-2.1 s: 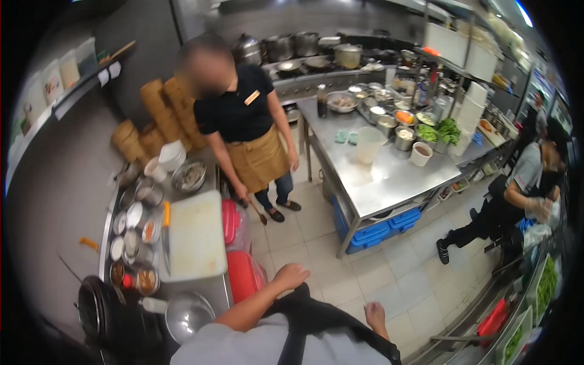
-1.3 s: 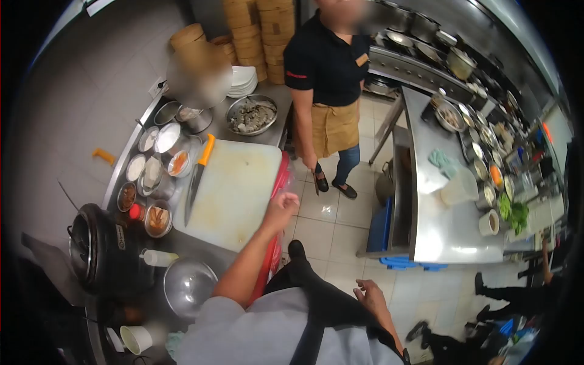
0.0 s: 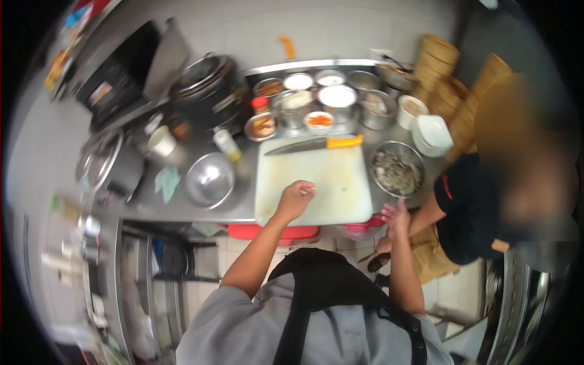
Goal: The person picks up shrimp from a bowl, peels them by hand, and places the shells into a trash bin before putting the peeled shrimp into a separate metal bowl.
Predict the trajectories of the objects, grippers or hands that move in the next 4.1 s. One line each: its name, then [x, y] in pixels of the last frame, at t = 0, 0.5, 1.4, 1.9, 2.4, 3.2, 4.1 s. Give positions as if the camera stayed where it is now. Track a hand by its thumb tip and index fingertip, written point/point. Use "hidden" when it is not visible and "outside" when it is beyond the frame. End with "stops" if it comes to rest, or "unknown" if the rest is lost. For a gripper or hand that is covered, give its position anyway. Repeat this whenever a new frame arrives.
metal bowl of raw shrimp: [397, 170] [396, 169] [229, 198] [223, 179] stops
shiny metal mixing bowl: [210, 181] [210, 181] [181, 186] [174, 183] stops
raw grey shrimp: hidden hidden hidden hidden [209, 189] [204, 178] [205, 182]
left hand: [313, 191]/[311, 184] [211, 222]/[212, 224] [160, 196]/[158, 201] [213, 207]/[215, 195] [212, 193]/[212, 184] [204, 177]/[212, 176] [205, 177]/[209, 179]
right hand: [401, 196]/[393, 200] [398, 189]/[395, 189] [243, 215]/[244, 218] [231, 203]/[239, 204] [217, 195]/[214, 180] [206, 182]/[209, 170] [205, 184]/[211, 180]

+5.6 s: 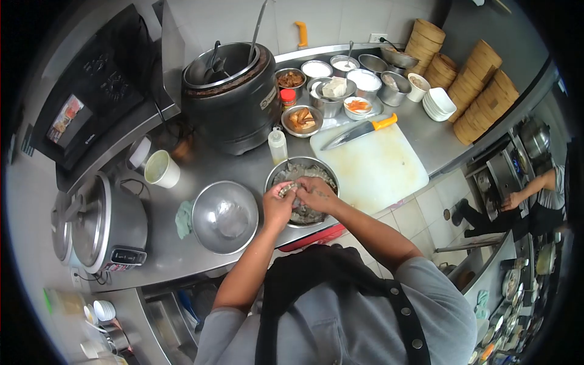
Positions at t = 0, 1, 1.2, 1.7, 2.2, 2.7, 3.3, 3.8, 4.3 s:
left hand: [295, 186]/[294, 182] [293, 196]/[290, 186] [295, 197]/[294, 188] [295, 199]/[295, 192] [292, 190]/[291, 185] [298, 192]/[294, 186] [294, 193]/[290, 189] [291, 192]/[289, 186] [288, 193]/[286, 188]
right hand: [297, 187]/[296, 185] [297, 192]/[298, 198] [297, 189]/[296, 192] [301, 192]/[298, 190] [300, 192]/[301, 188] [300, 199]/[306, 194] [300, 194]/[303, 192] [296, 196]/[296, 191] [299, 194]/[294, 186]

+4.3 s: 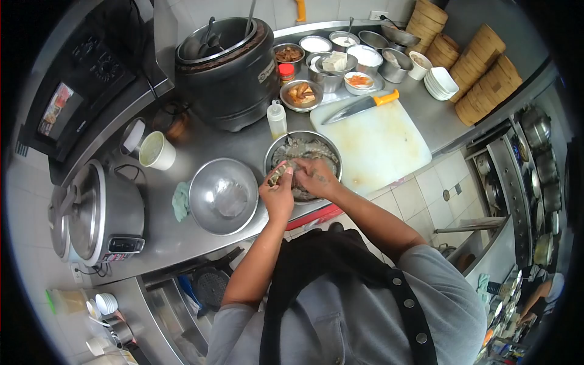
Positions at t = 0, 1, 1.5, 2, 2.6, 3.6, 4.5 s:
raw grey shrimp: [281, 172] [294, 169] [299, 170] [295, 175] [295, 176] [299, 171] [302, 167]
left hand: [289, 167]/[287, 162] [286, 163]/[290, 158] [290, 164]/[296, 157] [289, 166]/[293, 160] [294, 165]/[298, 170] [292, 161]/[295, 159] [300, 157]/[298, 172]
right hand: [301, 169]/[295, 161] [301, 163]/[293, 165] [309, 159]/[300, 165] [304, 170]/[297, 171] [301, 173]/[302, 170] [306, 173]/[310, 167] [304, 171]/[310, 166]

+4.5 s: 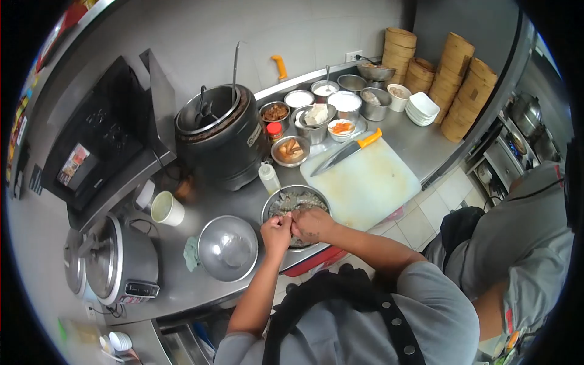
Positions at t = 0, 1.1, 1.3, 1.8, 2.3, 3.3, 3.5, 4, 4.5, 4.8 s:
raw grey shrimp: [291, 219] [277, 215] [283, 219] [287, 206] [290, 207] [298, 212] [300, 220] [294, 212] [287, 209] [282, 221]
left hand: [289, 210]/[289, 223] [275, 204]/[275, 213] [279, 202]/[282, 208] [285, 193]/[290, 195] [288, 199]/[290, 205] [292, 208]/[296, 208] [291, 212]/[295, 213] [286, 208]/[290, 206] [283, 212]/[285, 217] [286, 219]/[284, 217]
right hand: [293, 222]/[298, 217] [277, 211]/[283, 212] [285, 206]/[291, 211] [293, 200]/[294, 204] [295, 207]/[299, 203] [304, 211]/[298, 207] [306, 213]/[302, 214] [296, 205]/[293, 208] [305, 195]/[296, 195] [294, 216]/[291, 212]

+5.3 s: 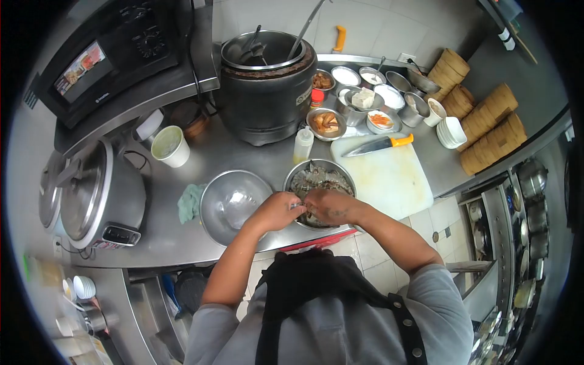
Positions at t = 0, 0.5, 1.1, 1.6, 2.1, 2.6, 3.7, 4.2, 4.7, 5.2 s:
raw grey shrimp: [300, 206] [290, 212] [273, 230] [232, 212] [243, 200] hidden hidden hidden hidden hidden
shrimp shell scraps: hidden hidden hidden [339, 213] [441, 226] [444, 217] hidden hidden hidden hidden
grey trash bin with plastic liner: hidden hidden hidden hidden hidden hidden hidden [417, 208] [409, 234] [375, 258]
left hand: [304, 207]/[299, 206] [286, 214]/[279, 214] [266, 231]/[267, 225] [241, 215]/[240, 205] [282, 196]/[280, 191] [382, 172]/[375, 167] [400, 175]/[398, 171] [380, 183]/[378, 180] [354, 201]/[354, 196] [299, 257]/[301, 250]
right hand: [313, 208]/[310, 202] [295, 217]/[295, 210] [276, 225]/[277, 230] [336, 196]/[330, 204] [449, 217]/[444, 218] [450, 218]/[448, 215] [417, 191]/[414, 188] [421, 222]/[419, 222] [394, 244]/[392, 242] [348, 259]/[348, 258]

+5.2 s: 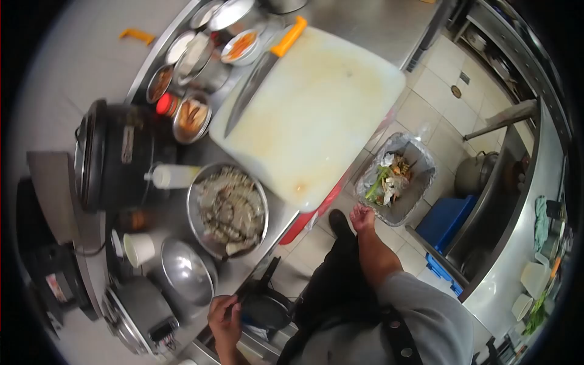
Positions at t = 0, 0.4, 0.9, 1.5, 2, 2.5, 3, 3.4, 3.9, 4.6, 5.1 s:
grey trash bin with plastic liner: [395, 179] [371, 211] [350, 242] [347, 234] stops
raw grey shrimp: hidden hidden hidden hidden hidden [200, 239] [164, 286] [167, 290] [175, 286] [180, 281] [169, 284]
left hand: [238, 303]/[234, 295] [237, 340]/[234, 336] [185, 336]/[185, 336] [184, 331]/[184, 330] [186, 327]/[181, 321] [190, 314]/[185, 307] [163, 284]/[167, 277] [168, 289]/[166, 281] [172, 285]/[179, 283] [184, 280]/[187, 282] [173, 286]/[177, 282]
right hand: [362, 205]/[362, 204] [333, 267]/[332, 268] [363, 263]/[368, 264] [378, 278]/[384, 276] [243, 287]/[245, 274] [196, 245]/[196, 233] [171, 300]/[180, 296] [172, 296]/[160, 285] [187, 298]/[188, 292] [191, 290]/[193, 284] [173, 286]/[175, 281]

